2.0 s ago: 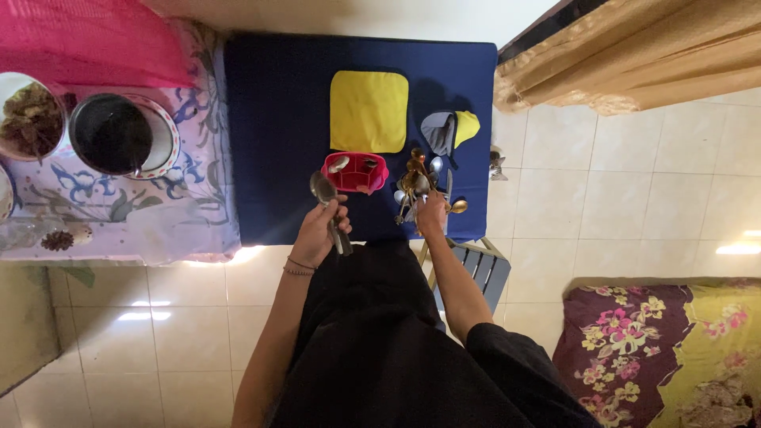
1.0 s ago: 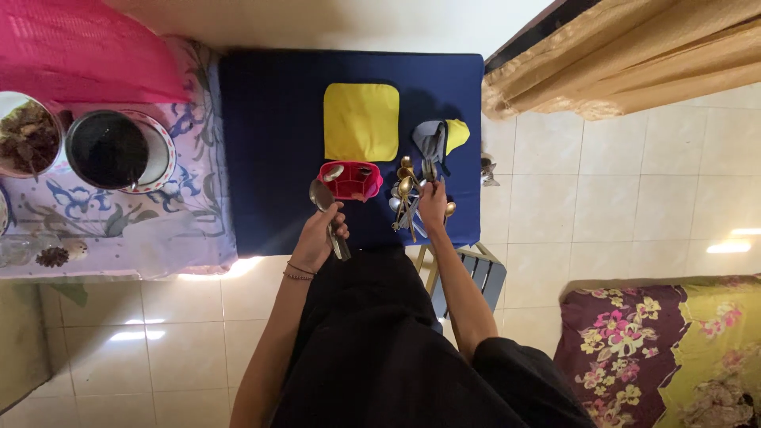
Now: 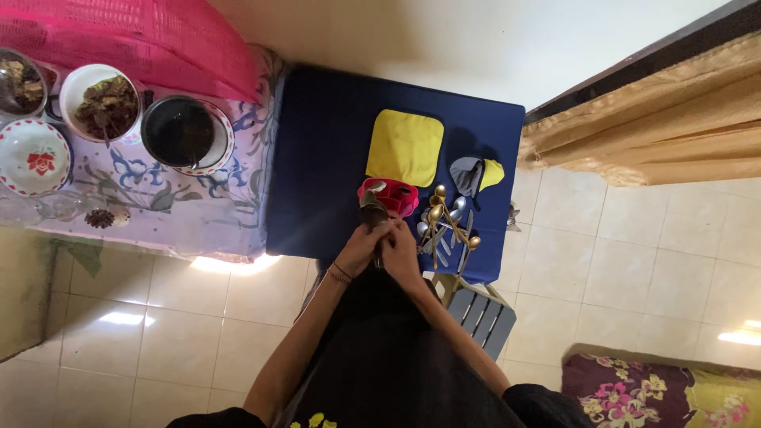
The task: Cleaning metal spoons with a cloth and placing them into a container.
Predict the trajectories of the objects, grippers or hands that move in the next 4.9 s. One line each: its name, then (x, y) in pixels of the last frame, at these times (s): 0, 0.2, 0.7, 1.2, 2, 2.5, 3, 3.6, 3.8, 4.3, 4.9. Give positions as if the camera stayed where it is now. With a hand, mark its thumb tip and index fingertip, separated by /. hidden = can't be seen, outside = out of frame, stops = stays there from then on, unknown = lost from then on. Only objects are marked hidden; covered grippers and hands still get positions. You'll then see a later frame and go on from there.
bunch of large silver spoons: (376, 228) (376, 222) (361, 221) (376, 203) (401, 172) (401, 189) (397, 195) (402, 189) (400, 189) stops
left hand: (386, 223)/(394, 218) (381, 211)/(396, 219) (375, 216)/(374, 230) (396, 202)/(392, 184) (416, 189)/(410, 140) (403, 193)/(410, 183) (396, 198)/(408, 189) (403, 194)/(410, 183) (398, 193)/(409, 182) (396, 196)/(406, 186) (391, 197)/(403, 192)
right hand: (381, 231)/(380, 223) (379, 232)/(378, 214) (381, 244)/(402, 204) (376, 249)/(385, 201) (405, 191)/(404, 197) (396, 198)/(396, 188) (395, 203)/(398, 191) (394, 195)/(400, 183) (395, 198)/(400, 188) (401, 199)/(405, 189) (418, 205)/(418, 199)

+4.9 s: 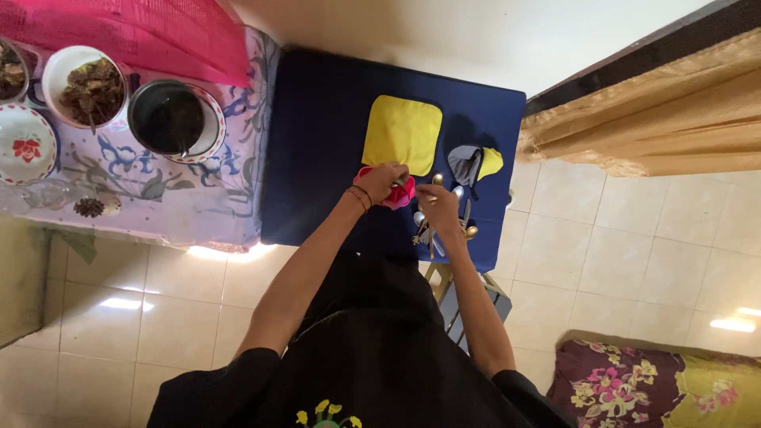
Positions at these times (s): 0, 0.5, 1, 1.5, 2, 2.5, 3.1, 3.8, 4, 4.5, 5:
bunch of silver spoons: hidden hidden hidden hidden hidden hidden (443, 219) (453, 210) (454, 209) (459, 204) (461, 192)
left hand: (391, 183)/(404, 179) (391, 186)/(404, 177) (382, 189)/(390, 178) (397, 201)/(386, 198) (391, 193)/(384, 187) (373, 197)/(375, 194) (346, 218)/(349, 219) (344, 222)/(347, 221) (346, 222)/(347, 221) (352, 221)/(352, 220) (392, 210)/(393, 204)
right hand: (419, 192)/(419, 186) (400, 190)/(402, 178) (409, 193)/(412, 181) (410, 193)/(413, 186) (408, 190)/(412, 186) (452, 187)/(453, 185) (457, 206)/(460, 205) (468, 199)/(472, 194) (470, 196)/(471, 193) (480, 190)/(479, 184) (480, 178)/(481, 168)

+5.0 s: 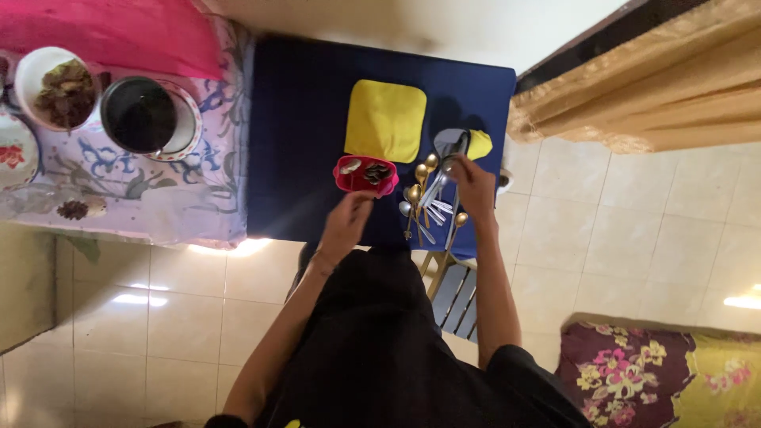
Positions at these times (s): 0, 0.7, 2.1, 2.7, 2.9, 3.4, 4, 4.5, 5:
bunch of silver spoons: (440, 178) (374, 218) (369, 212) (370, 209) (377, 206) (392, 220) (412, 169) (393, 170) (386, 176)
left hand: (366, 201)/(368, 195) (376, 219)/(384, 217) (367, 219)/(369, 211) (365, 215)/(368, 209) (371, 222)/(371, 207) (376, 232)/(381, 232) (353, 215)/(354, 209) (353, 219)/(354, 212) (362, 210)/(362, 203)
right hand: (459, 163)/(459, 152) (384, 197)/(383, 191) (376, 206)/(374, 202) (381, 203)/(376, 204) (381, 204)/(377, 203) (382, 222)/(378, 221) (400, 171)/(400, 163) (392, 177)/(389, 162) (395, 188)/(389, 174)

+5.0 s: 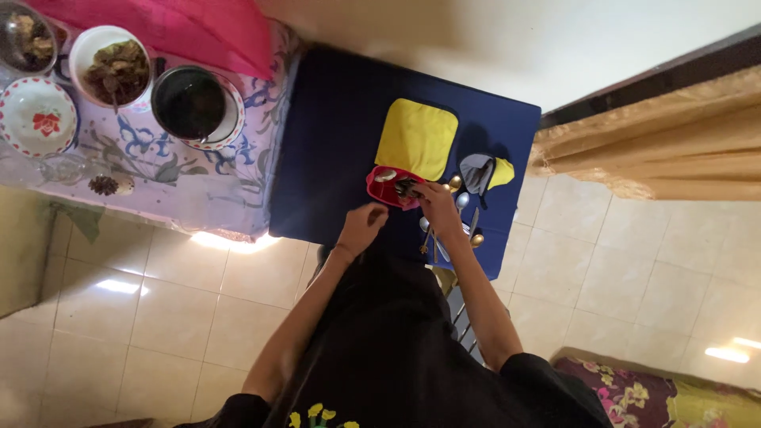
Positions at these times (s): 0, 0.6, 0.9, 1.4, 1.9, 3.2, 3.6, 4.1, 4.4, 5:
long gold spoon: (443, 206) (443, 206) (443, 206) (443, 206) (444, 201) (423, 224) (406, 222) (389, 223) (380, 223) (382, 221)
long gold spoon: (449, 199) (449, 199) (449, 199) (449, 199) (449, 199) (462, 226) (469, 222) stops
bunch of small silver spoons: (455, 227) (455, 227) (455, 227) (455, 227) (455, 227) (455, 227) (455, 227) (451, 218) (448, 213) (445, 200)
left hand: (387, 216)/(387, 210) (397, 199)/(402, 197) (383, 207)/(377, 204) (333, 225)/(327, 226) (337, 228)/(330, 228) (419, 221)/(423, 224) (403, 221)/(408, 224) (386, 220)/(393, 223) (377, 219)/(385, 222) (377, 214)/(388, 217)
right hand: (419, 199)/(416, 185) (419, 195)/(417, 190) (451, 226)/(453, 226) (444, 228)/(450, 229) (438, 219)/(444, 220) (452, 247)/(452, 245) (457, 242)/(462, 241) (438, 226)/(448, 216) (440, 219)/(447, 217) (437, 213)/(434, 218)

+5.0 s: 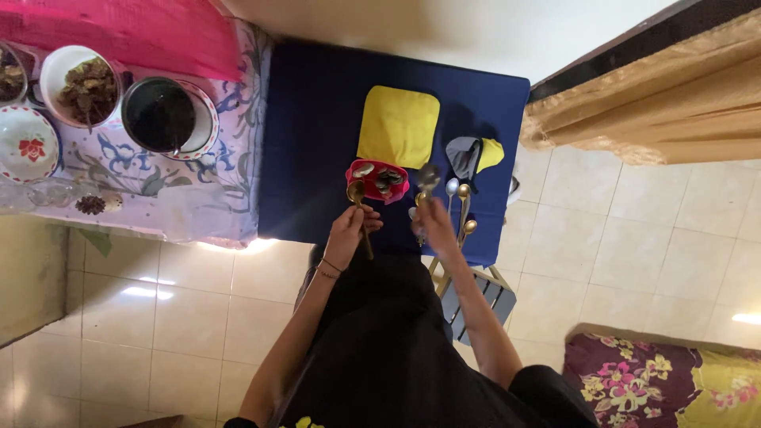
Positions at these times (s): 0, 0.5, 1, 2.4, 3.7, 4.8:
long gold spoon: (361, 218) (338, 214) (349, 195) (300, 225) (319, 224) (377, 200)
bunch of small silver spoons: (427, 190) (370, 209) (377, 205) (405, 164) (395, 175) hidden
left hand: (360, 209)/(372, 211) (363, 209)/(352, 208) (369, 201)/(357, 197) (321, 206)/(309, 220) (336, 213)/(327, 223) (371, 205)/(376, 192)
right hand: (423, 203)/(421, 208) (375, 222)/(368, 221) (378, 219)/(382, 197) (402, 160)/(400, 160) (397, 164)/(393, 160) (383, 197)/(381, 190)

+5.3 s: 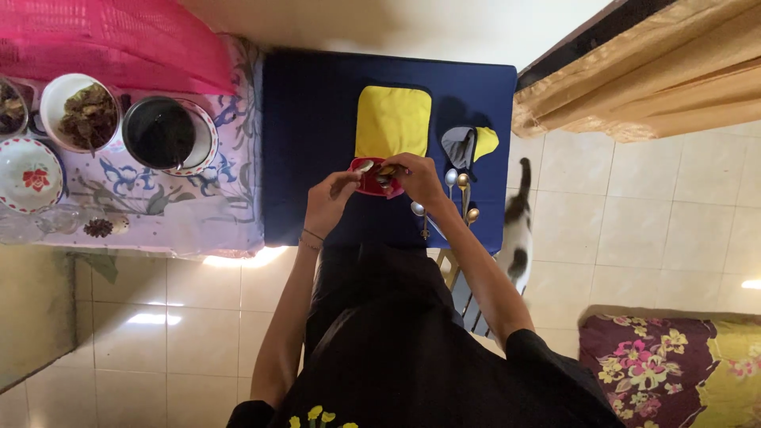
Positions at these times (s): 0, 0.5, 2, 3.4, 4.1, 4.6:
gold teaspoon: hidden (425, 193) (443, 191) (365, 192) (336, 188) (341, 174)
small silver spoon: (422, 214) (422, 214) (422, 214) (384, 191) hidden hidden
left hand: (355, 184)/(357, 175) (354, 195)/(356, 189) (347, 212)/(350, 211) (375, 190)/(373, 177) (346, 185)/(342, 174) (354, 166)/(348, 157)
right hand: (399, 172)/(386, 164) (381, 178)/(376, 169) (440, 211)/(443, 210) (379, 201)/(379, 192) (429, 184)/(428, 179) (443, 197)/(441, 193)

